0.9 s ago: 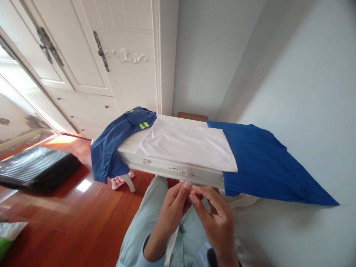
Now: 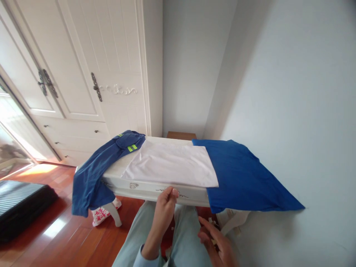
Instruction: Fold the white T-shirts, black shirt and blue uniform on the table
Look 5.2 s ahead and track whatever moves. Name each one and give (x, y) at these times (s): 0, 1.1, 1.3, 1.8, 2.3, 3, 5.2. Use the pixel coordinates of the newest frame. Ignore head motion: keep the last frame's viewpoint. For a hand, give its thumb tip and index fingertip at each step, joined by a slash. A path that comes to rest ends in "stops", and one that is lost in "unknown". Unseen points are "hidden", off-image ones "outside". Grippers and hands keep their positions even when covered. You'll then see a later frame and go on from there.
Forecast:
folded white T-shirt: (171, 162) (169, 167) (167, 168) (167, 173) (171, 177) (179, 177) (236, 165)
left hand: (178, 187)/(177, 200) (190, 188)/(199, 181) (189, 188)/(197, 180) (184, 203)/(191, 187) (128, 185)/(125, 185) (134, 174)/(130, 179) (205, 141)/(202, 141)
right hand: (201, 234)/(197, 220) (201, 232)/(191, 223) (212, 193)/(197, 188) (206, 160)/(203, 161) (199, 159)/(200, 159) (208, 159)/(208, 156) (272, 187)/(264, 188)

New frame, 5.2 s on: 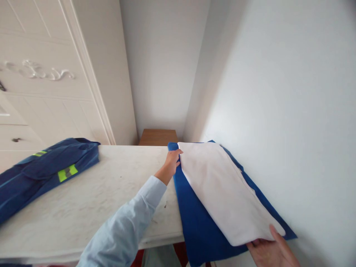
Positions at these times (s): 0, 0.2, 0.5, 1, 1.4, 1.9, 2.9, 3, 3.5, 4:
folded white T-shirt: (222, 189) (219, 190) (214, 189) (209, 196) (216, 195) (219, 199) (197, 181) stops
right hand: (267, 220)/(255, 215) (254, 227)/(244, 222) (242, 205)/(244, 204) (246, 221)/(238, 213) (262, 205)/(267, 202) (277, 208)/(280, 203) (204, 148)/(207, 146) (204, 148)/(207, 146) (207, 146)/(213, 142) (210, 147)/(209, 147)

